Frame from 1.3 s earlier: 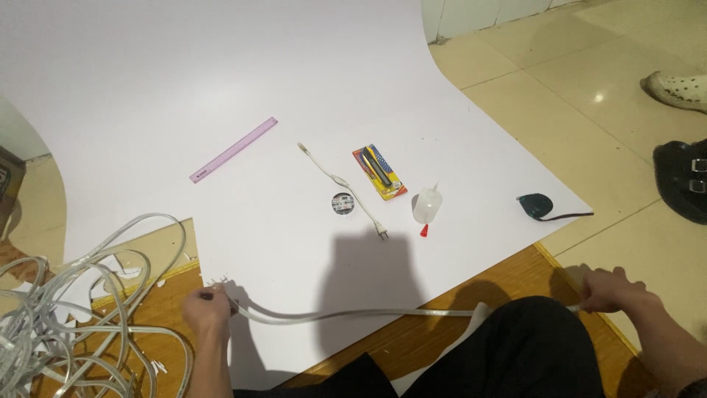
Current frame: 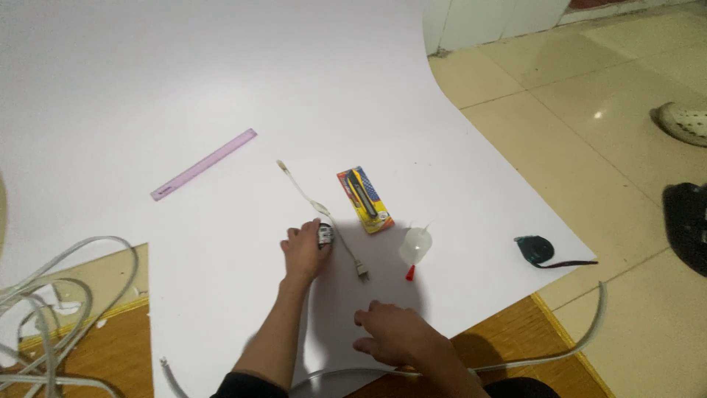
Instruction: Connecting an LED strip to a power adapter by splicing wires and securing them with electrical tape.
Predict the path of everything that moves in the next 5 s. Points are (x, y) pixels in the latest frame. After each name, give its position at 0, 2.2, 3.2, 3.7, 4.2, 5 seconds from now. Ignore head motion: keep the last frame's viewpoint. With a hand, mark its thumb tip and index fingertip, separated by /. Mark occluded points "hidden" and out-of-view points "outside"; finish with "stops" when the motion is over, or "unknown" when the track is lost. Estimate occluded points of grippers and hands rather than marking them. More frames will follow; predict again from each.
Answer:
black electrical tape roll: (323, 233) (342, 317) (354, 276) (344, 306) (326, 315) (344, 321)
orange and black scissors: hidden hidden (304, 348) (244, 326) (219, 349) (241, 367)
clear printed plastic tape wrapper: (323, 233) (342, 317) (354, 276) (344, 306) (324, 314) (342, 321)
right hand: (361, 347)/(362, 329) (356, 311)/(345, 285) (367, 306)/(361, 242) (359, 350)/(368, 263) (347, 348)/(371, 307) (362, 348)/(368, 338)

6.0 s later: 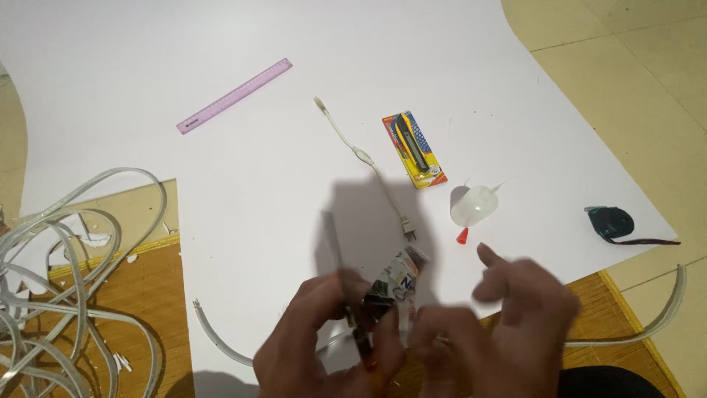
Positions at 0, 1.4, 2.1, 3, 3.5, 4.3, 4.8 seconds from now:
orange and black scissors: (351, 304) (300, 274) (295, 274) (379, 273) (344, 279) (317, 272) (315, 263)
clear printed plastic tape wrapper: (398, 287) (400, 277) (389, 281) (402, 291) (392, 287) (409, 278) (411, 264)
left hand: (388, 326)/(356, 284) (364, 305)/(335, 272) (349, 295)/(322, 273) (383, 301)/(372, 274) (372, 310)/(363, 282) (361, 311)/(347, 285) (351, 277)/(341, 265)
right hand: (421, 344)/(444, 354) (409, 305)/(416, 243) (420, 312)/(406, 254) (413, 292)/(385, 270) (394, 298)/(392, 276) (452, 257)/(444, 248) (457, 247)/(439, 242)

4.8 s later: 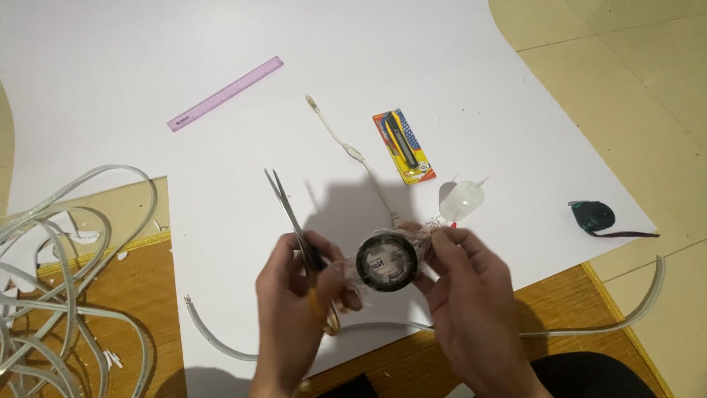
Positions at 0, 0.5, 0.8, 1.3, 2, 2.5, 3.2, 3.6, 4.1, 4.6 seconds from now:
black electrical tape roll: (387, 262) (385, 277) (385, 282) (391, 286) (391, 295) (399, 268) (380, 266) (378, 265) (384, 279) (412, 346)
orange and black scissors: (305, 252) (368, 259) (377, 259) (344, 264) (322, 251) (340, 247) (336, 257) (332, 254) (330, 257) (350, 299)
clear printed plastic tape wrapper: (398, 252) (392, 264) (390, 270) (394, 275) (384, 288) (398, 260) (396, 247) (398, 249) (410, 259) (451, 271)
left hand: (340, 265)/(331, 254) (368, 275)/(355, 258) (375, 277)/(361, 264) (366, 295)/(360, 271) (352, 285)/(342, 258) (357, 270)/(347, 251) (375, 268)/(360, 257) (374, 269)/(357, 262) (366, 286)/(352, 267) (383, 345)/(364, 312)
right hand: (441, 234)/(424, 231) (410, 247)/(406, 243) (405, 254)/(404, 248) (411, 246)/(409, 244) (407, 248)/(397, 249) (424, 242)/(418, 238) (418, 242)/(412, 238) (419, 243)/(410, 241) (431, 263)/(411, 243) (473, 249)/(465, 241)

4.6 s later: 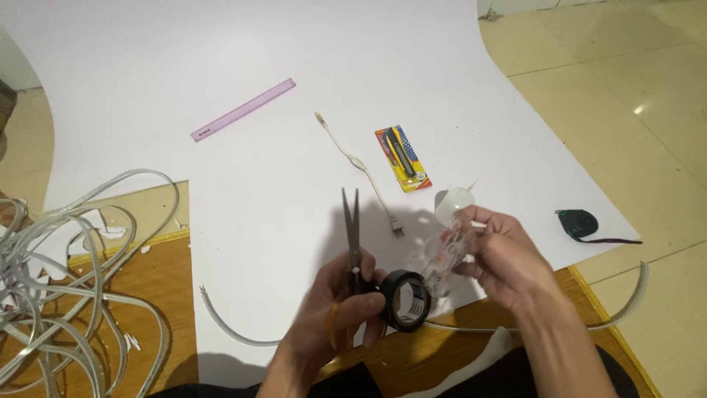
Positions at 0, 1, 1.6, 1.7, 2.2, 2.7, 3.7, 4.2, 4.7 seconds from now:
black electrical tape roll: (404, 301) hidden (319, 283) (319, 283) (342, 279) (484, 257) (625, 253) (598, 252) (547, 273)
orange and black scissors: (353, 265) (369, 292) outside outside (171, 314) (262, 333) (264, 304) (313, 304) (316, 375)
clear printed plastic tape wrapper: (444, 256) (411, 273) (21, 230) (54, 251) (112, 303) stops
left hand: (381, 301)/(365, 277) (385, 278)/(367, 255) (13, 253)/outside (51, 273)/(28, 278) (213, 327)/(204, 304) (276, 340)/(267, 321) (266, 326)/(255, 300) (304, 299)/(296, 301) (382, 304)/(383, 274)
right hand: (462, 234)/(455, 227) (431, 237)/(426, 235) (366, 280)/(367, 272) (362, 279)/(365, 266) (342, 288)/(353, 254) (461, 279)/(470, 213) (617, 239)/(555, 231) (600, 234)/(525, 232) (483, 286)/(532, 240)

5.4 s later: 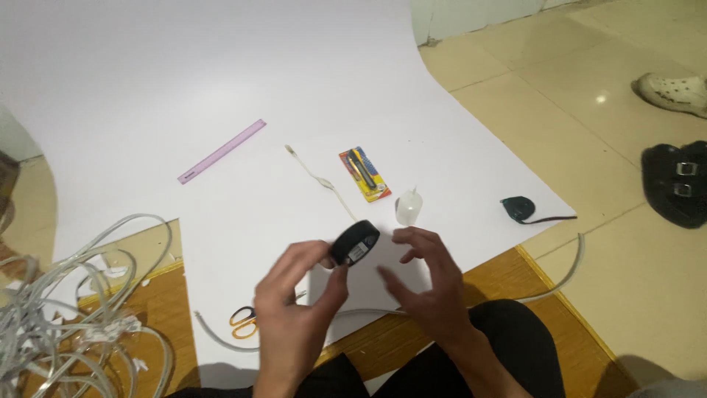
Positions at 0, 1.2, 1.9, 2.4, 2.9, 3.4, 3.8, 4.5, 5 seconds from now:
black electrical tape roll: (355, 243) (304, 157) (306, 167) (295, 178) (293, 178) (285, 182) (287, 174) (254, 191) (254, 184)
left hand: (348, 276)/(346, 251) (293, 179)/(295, 152) (325, 193)/(309, 153) (311, 189)/(296, 162) (318, 189)/(303, 161) (321, 189)/(308, 155) (335, 199)/(312, 163) (297, 224)/(279, 169) (283, 219)/(279, 186)
right hand: (377, 276)/(395, 237) (360, 170)/(359, 138) (362, 177)/(369, 142) (346, 191)/(355, 152) (353, 185)/(364, 152) (344, 191)/(360, 154) (338, 180)/(342, 154) (350, 185)/(360, 152) (338, 198)/(346, 143)

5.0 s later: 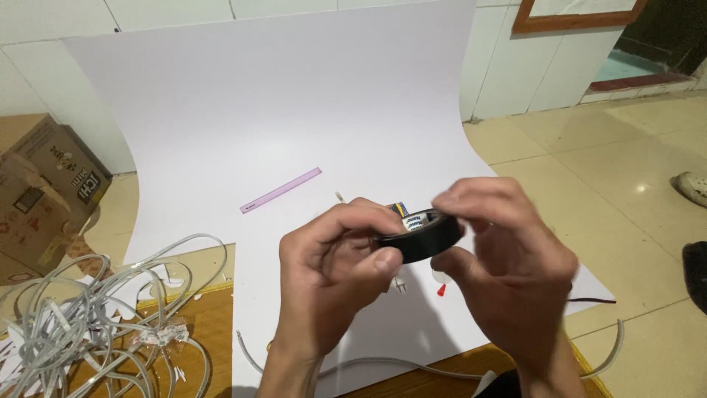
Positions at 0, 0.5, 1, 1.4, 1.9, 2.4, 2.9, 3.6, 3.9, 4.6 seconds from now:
black electrical tape roll: (420, 237) (417, 248) (417, 247) (412, 243) (397, 249) (388, 256) (374, 295) (373, 299) (374, 302) (357, 290)
left hand: (395, 260)/(396, 236) (383, 272)/(394, 246) (390, 273)/(403, 241) (402, 272)/(412, 246) (396, 271)/(404, 250) (390, 281)/(408, 256) (377, 312)/(393, 295) (370, 316)/(387, 301) (361, 318)/(383, 302) (366, 315)/(368, 301)
right hand: (429, 251)/(444, 212) (433, 245)/(443, 223) (434, 246)/(443, 229) (429, 247)/(431, 232) (412, 258)/(406, 239) (408, 260)/(390, 245) (397, 294)/(378, 281) (394, 304)/(369, 294) (394, 305)/(371, 295) (373, 306)/(374, 295)

